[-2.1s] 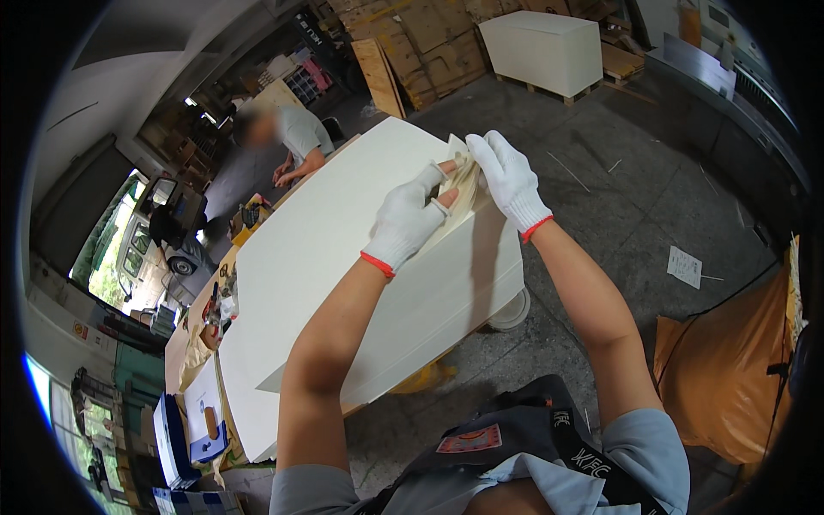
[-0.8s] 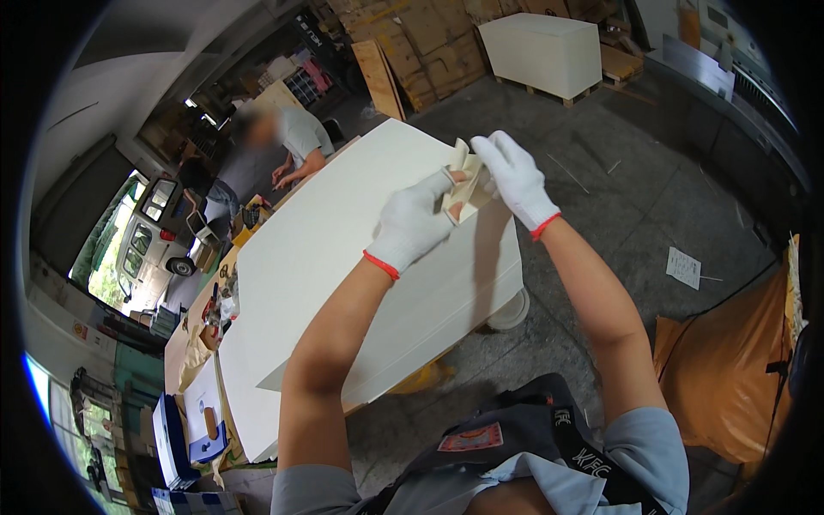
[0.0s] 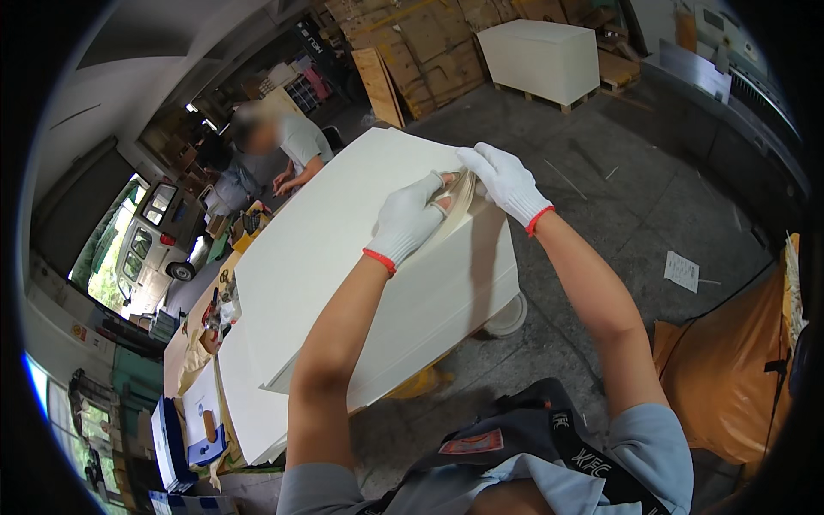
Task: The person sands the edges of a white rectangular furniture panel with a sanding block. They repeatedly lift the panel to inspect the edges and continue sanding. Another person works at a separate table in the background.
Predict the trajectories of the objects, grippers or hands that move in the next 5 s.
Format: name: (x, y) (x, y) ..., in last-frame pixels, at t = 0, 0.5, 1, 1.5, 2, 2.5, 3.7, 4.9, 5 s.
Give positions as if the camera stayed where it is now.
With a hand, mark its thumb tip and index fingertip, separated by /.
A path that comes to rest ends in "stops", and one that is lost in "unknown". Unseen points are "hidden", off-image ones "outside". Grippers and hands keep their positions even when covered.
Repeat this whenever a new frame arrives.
left hand: (451, 200)/(446, 176) (450, 197)/(444, 172) (459, 208)/(449, 182) (451, 200)/(452, 183) (449, 199)/(454, 181) (453, 204)/(456, 186) (457, 208)/(454, 182) (455, 206)/(438, 162) (454, 207)/(439, 158)
right hand: (465, 153)/(472, 170) (472, 152)/(474, 169) (473, 153)/(475, 166) (472, 155)/(478, 168) (475, 170)/(497, 176) (475, 162)/(484, 180) (482, 194)/(508, 191) (475, 157)/(479, 174) (476, 157)/(479, 176)

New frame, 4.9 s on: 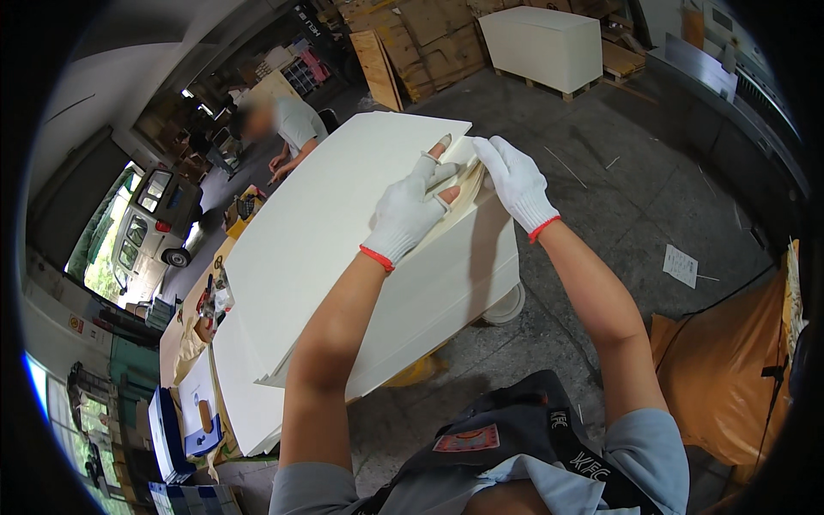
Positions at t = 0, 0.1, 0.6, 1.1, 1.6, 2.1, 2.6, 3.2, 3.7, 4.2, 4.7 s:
batch of large white paper sheets: (332, 223) (333, 223) (336, 221) (338, 223) (331, 226) (335, 223) (337, 221) (338, 220) (308, 244) (327, 304) (346, 309)
left hand: (456, 193)/(439, 146) (455, 194)/(440, 142) (460, 198)/(460, 181) (460, 195)/(460, 175) (457, 190)/(463, 172) (456, 195)/(464, 177) (458, 194)/(465, 176) (462, 201)/(469, 175) (442, 271)/(432, 253) (287, 371)/(322, 349) (311, 364)/(330, 360)
right hand: (479, 142)/(481, 160) (479, 142)/(482, 161) (483, 144)/(479, 154) (482, 145)/(481, 158) (489, 167)/(506, 171) (482, 167)/(505, 170) (480, 154)/(486, 170) (486, 151)/(494, 169) (407, 201)/(406, 208) (510, 219)/(500, 222) (552, 212)/(537, 216)

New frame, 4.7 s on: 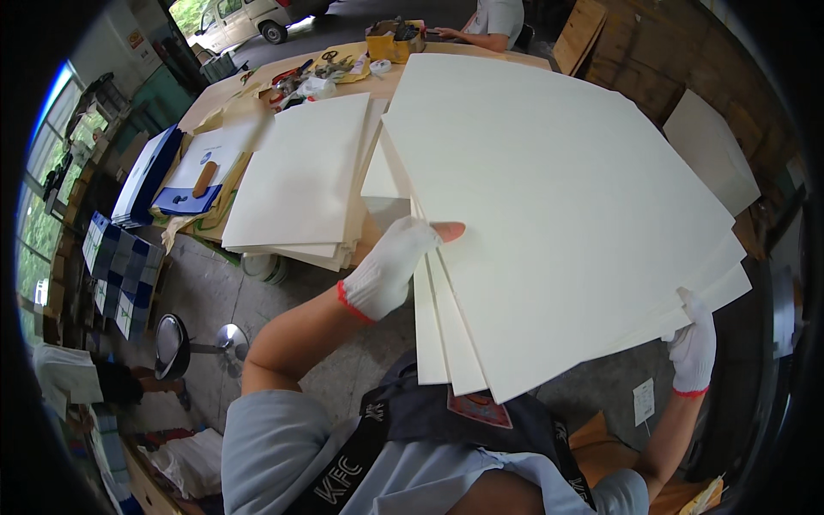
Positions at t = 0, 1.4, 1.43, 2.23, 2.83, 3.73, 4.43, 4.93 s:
batch of large white paper sheets: (547, 212) (300, 170) (295, 173) (447, 176) stops
batch of large white paper sheets: hidden (540, 154) (540, 154) (540, 154) (540, 154) (561, 167) (558, 141) (563, 141)
left hand: (459, 225)/(464, 234) (261, 236)/(263, 233) (251, 238)/(250, 234) (349, 198)/(360, 145) (566, 172)/(589, 122) (559, 77)/(546, 66) (633, 198)/(638, 185) (641, 210)/(646, 188)
right hand: (696, 297)/(680, 287) (346, 261)/(347, 258) (348, 289)/(348, 281) (676, 257)/(684, 252) (664, 257)/(678, 255) (663, 258)/(676, 256) (672, 202)/(682, 214) (698, 197)/(676, 205)

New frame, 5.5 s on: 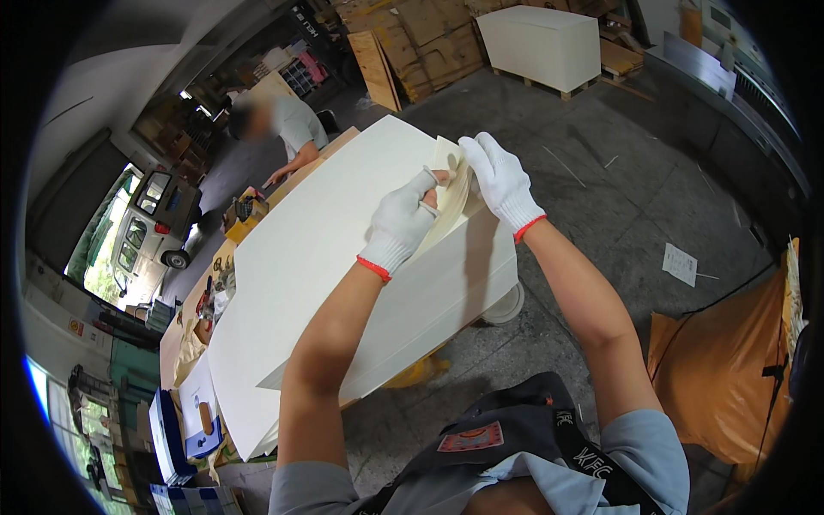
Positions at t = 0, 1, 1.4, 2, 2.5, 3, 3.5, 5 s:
left hand: (441, 200)/(435, 174) (454, 204)/(440, 179) (442, 192)/(438, 173) (455, 206)/(450, 175) (448, 206)/(448, 173) (449, 200)/(440, 176) (445, 192)/(437, 166) (443, 194)/(455, 180)
right hand: (466, 141)/(472, 157) (469, 142)/(474, 158) (467, 143)/(472, 162) (471, 144)/(475, 163) (476, 192)/(502, 186) (464, 145)/(471, 167) (472, 147)/(473, 164) (481, 194)/(509, 191)

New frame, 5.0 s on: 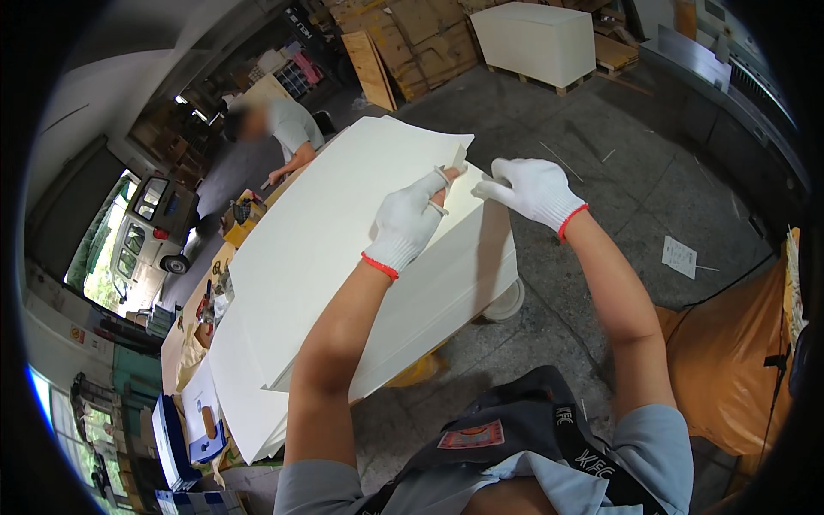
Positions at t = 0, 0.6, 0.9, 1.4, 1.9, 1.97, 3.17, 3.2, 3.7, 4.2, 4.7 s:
batch of large white paper sheets: (335, 232) (335, 230) (334, 229) (336, 228) (339, 241) (342, 238) (201, 366) (213, 370) (260, 375) (240, 378) (240, 378)
left hand: (442, 190)/(453, 175) (463, 208)/(454, 182) (463, 216)/(452, 181) (458, 203)/(462, 171) (402, 333)/(404, 318) (379, 345)/(389, 331) (245, 436)/(239, 430) (252, 434)/(247, 429) (256, 442)/(256, 436) (402, 228)/(407, 198) (435, 198)/(431, 185)
right hand: (480, 189)/(508, 186) (472, 152)/(481, 172) (472, 151)/(482, 170) (501, 136)/(502, 140) (394, 226)/(385, 226) (416, 223)/(406, 221) (258, 408)/(269, 401) (262, 405)/(276, 401) (328, 423)/(328, 424) (505, 146)/(519, 146) (446, 172)/(470, 158)

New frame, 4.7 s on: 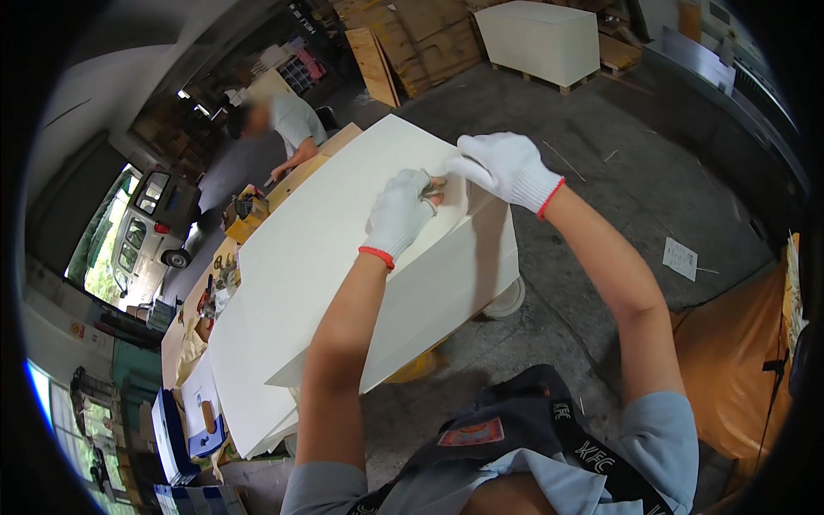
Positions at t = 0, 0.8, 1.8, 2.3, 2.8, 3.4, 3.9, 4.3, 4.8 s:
left hand: (437, 197)/(433, 183) (447, 190)/(437, 162) (460, 203)/(449, 180) (450, 195)/(453, 178) (457, 200)/(464, 179) (470, 209)/(474, 179) (456, 181)/(448, 164) (458, 204)/(446, 178) (456, 200)/(451, 175)
right hand: (448, 172)/(472, 158) (469, 144)/(477, 166) (470, 144)/(480, 165) (473, 141)/(479, 165) (485, 175)/(500, 169) (501, 165)/(515, 174) (468, 173)/(487, 165) (473, 151)/(475, 161) (476, 151)/(476, 160)

